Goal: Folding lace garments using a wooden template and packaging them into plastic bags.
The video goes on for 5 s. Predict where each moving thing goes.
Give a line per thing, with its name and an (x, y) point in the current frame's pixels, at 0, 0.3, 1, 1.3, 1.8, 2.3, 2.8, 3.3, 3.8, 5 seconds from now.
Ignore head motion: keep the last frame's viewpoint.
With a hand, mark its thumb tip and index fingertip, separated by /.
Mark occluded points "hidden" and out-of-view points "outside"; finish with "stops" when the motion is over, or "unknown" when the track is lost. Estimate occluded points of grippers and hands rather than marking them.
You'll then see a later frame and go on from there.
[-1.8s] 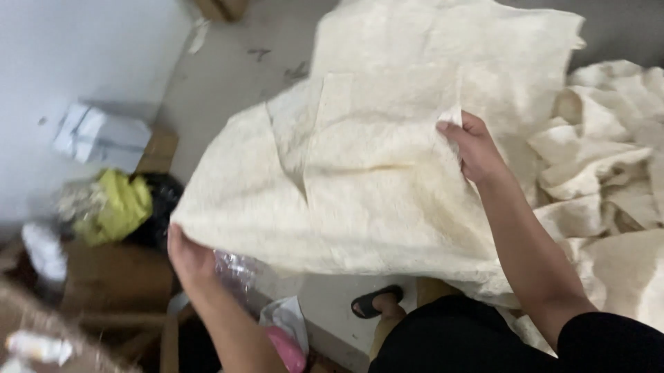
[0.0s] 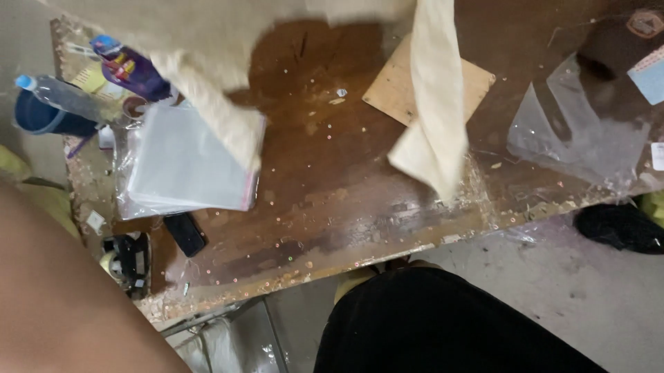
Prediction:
cream lace garment: hidden (222, 31) (354, 123) (353, 150) (357, 145) (353, 147) (353, 157) (348, 159) (351, 159) (347, 164)
square wooden template board: (425, 85) (425, 85) (425, 85) (425, 85) (425, 85) (425, 85) (405, 29) hidden hidden (319, 83)

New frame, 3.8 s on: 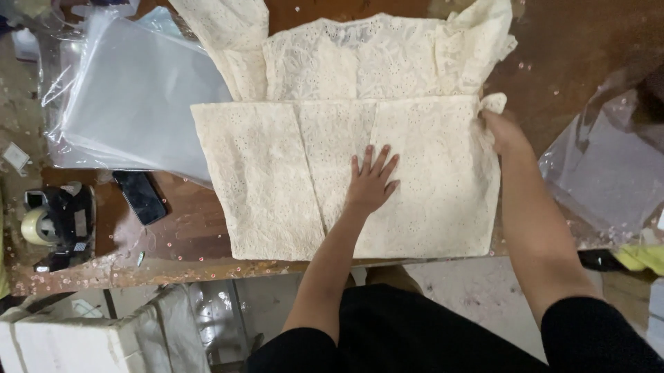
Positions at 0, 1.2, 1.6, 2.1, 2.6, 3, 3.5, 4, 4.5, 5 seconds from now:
cream lace garment: (353, 145) (348, 152) (348, 152) (352, 157) (380, 147) (369, 137) (371, 138) (406, 145) (407, 148) (408, 156)
square wooden template board: hidden (346, 59) (345, 61) (362, 40) stops
left hand: (398, 182)/(398, 157) (298, 96)/(290, 81) (286, 146)/(278, 129) (247, 236)/(241, 216) (334, 243)/(344, 226) (281, 207)/(271, 187) (268, 225)/(254, 195) (338, 245)/(332, 213) (329, 258)/(343, 227) (310, 271)/(312, 250)
right hand: (479, 116)/(492, 118) (383, 90)/(396, 74) (342, 144)/(344, 118) (214, 201)/(232, 166) (367, 166)/(382, 164) (281, 117)/(283, 105) (205, 52)/(217, 31) (408, 131)/(417, 128) (336, 253)/(349, 237) (356, 260)/(351, 242)

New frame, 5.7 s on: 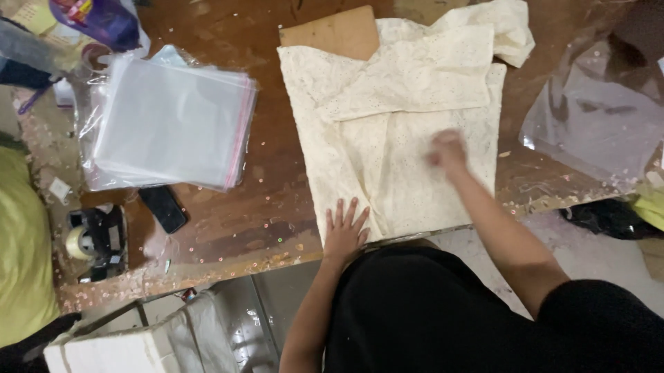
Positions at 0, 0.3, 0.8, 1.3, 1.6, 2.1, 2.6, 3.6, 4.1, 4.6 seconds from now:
cream lace garment: (399, 130) (397, 130) (400, 138) (385, 141) (385, 136) (388, 134) (366, 127) (355, 127) (337, 141) (338, 149)
left hand: (369, 230)/(370, 209) (369, 230)/(370, 208) (368, 232)/(368, 210) (357, 254)/(361, 235) (360, 210)/(359, 202) (496, 177)/(498, 175) (340, 215)/(346, 208) (389, 208)/(377, 217) (352, 232)/(342, 238) (351, 245)/(347, 224)
right hand: (436, 145)/(439, 143) (487, 87)/(487, 98) (500, 122)/(514, 124) (388, 227)/(385, 222) (389, 227)/(385, 214) (486, 96)/(502, 95) (309, 143)/(313, 139) (411, 52)/(417, 44) (310, 175)/(309, 154) (397, 238)/(384, 224)

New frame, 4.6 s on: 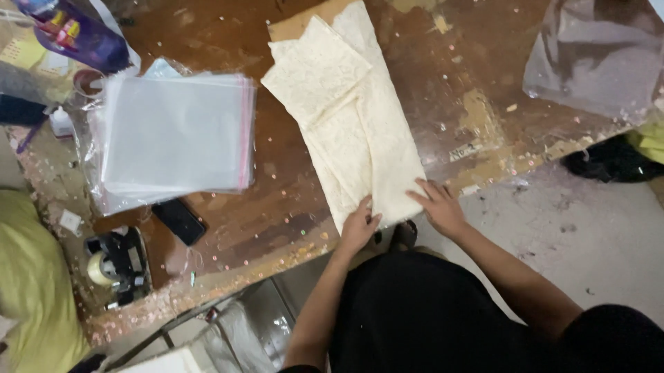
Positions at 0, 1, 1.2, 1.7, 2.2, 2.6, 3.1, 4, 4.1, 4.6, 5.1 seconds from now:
cream lace garment: (351, 124) (350, 120) (348, 116) (343, 116) (348, 98) (351, 105) (349, 111) (350, 116) (349, 111) (328, 58) (326, 57)
square wooden template board: (306, 21) (306, 21) (306, 21) (306, 21) (306, 21) (306, 21) (306, 21) (306, 21) (306, 21) (306, 21) (297, 0)
left hand: (382, 216)/(373, 197) (367, 103)/(353, 71) (359, 90)/(346, 70) (252, 144)/(253, 141) (394, 70)/(384, 60) (425, 81)/(420, 62) (376, 77)/(370, 54) (325, 195)/(344, 177) (322, 195)/(343, 174) (281, 67)/(278, 78) (282, 57)/(268, 68)
right hand: (425, 204)/(409, 193) (375, 191)/(368, 172) (372, 187)/(366, 165) (372, 187)/(366, 168) (372, 186)/(366, 165) (374, 184)/(367, 164) (371, 184)/(367, 162) (409, 168)/(393, 156) (406, 163)/(389, 153) (359, 28)/(374, 35) (361, 33)/(375, 35)

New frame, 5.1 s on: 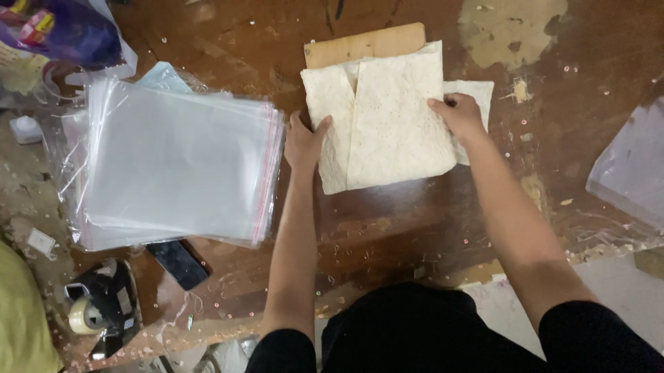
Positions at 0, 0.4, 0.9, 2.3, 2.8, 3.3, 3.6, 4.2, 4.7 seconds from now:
cream lace garment: (382, 119) (408, 146) (413, 234) (410, 231) (408, 233) (411, 234) (414, 235) (404, 231) (414, 250)
square wooden template board: (363, 46) (396, 155) (434, 283) (432, 285) (443, 274) (471, 290) (565, 231) (560, 84) (560, 84)
left hand: (331, 116)/(307, 117) (335, 191)/(321, 176) (355, 251)/(339, 237) (439, 197)/(443, 172) (434, 198)/(437, 172) (436, 198)/(436, 170) (431, 202)/(433, 178) (362, 247)/(336, 245) (402, 262)/(371, 236)
right hand: (430, 99)/(443, 98) (455, 165)/(463, 133) (446, 187)/(454, 164) (440, 288)/(456, 275) (488, 327)/(481, 324) (512, 337)/(505, 338) (578, 295)/(576, 289) (429, 203)/(438, 192) (417, 270)/(415, 235)

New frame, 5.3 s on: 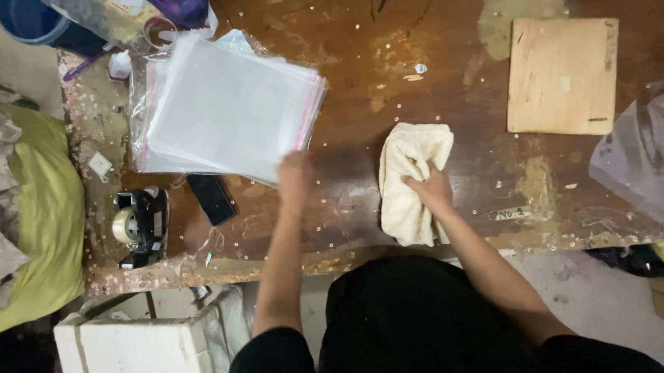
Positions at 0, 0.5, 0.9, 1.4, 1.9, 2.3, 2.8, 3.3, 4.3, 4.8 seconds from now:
cream lace garment: (415, 183) (414, 180) (419, 185) (511, 228) (501, 234) (478, 223) (435, 184) (446, 186) (424, 182) (427, 187)
clear plastic bag: (233, 109) (234, 105) (265, 122) (384, 178) (399, 171) (438, 165) (432, 156) (440, 141) (425, 177) (427, 185)
left hand: (305, 162)/(310, 153) (286, 161)/(279, 157) (339, 164)/(337, 164) (429, 237)/(431, 222) (439, 192)/(452, 182) (464, 220)/(480, 213) (490, 243)/(495, 234) (424, 198)/(407, 183) (407, 173)/(392, 150) (415, 175)/(400, 154)
right hand: (401, 178)/(427, 162) (401, 172)/(430, 161) (411, 179)/(433, 167) (499, 226)/(519, 222) (497, 239)/(506, 221) (460, 228)/(469, 213) (436, 205)/(448, 193) (440, 185)/(456, 168) (408, 168)/(421, 134) (406, 241)/(396, 221)

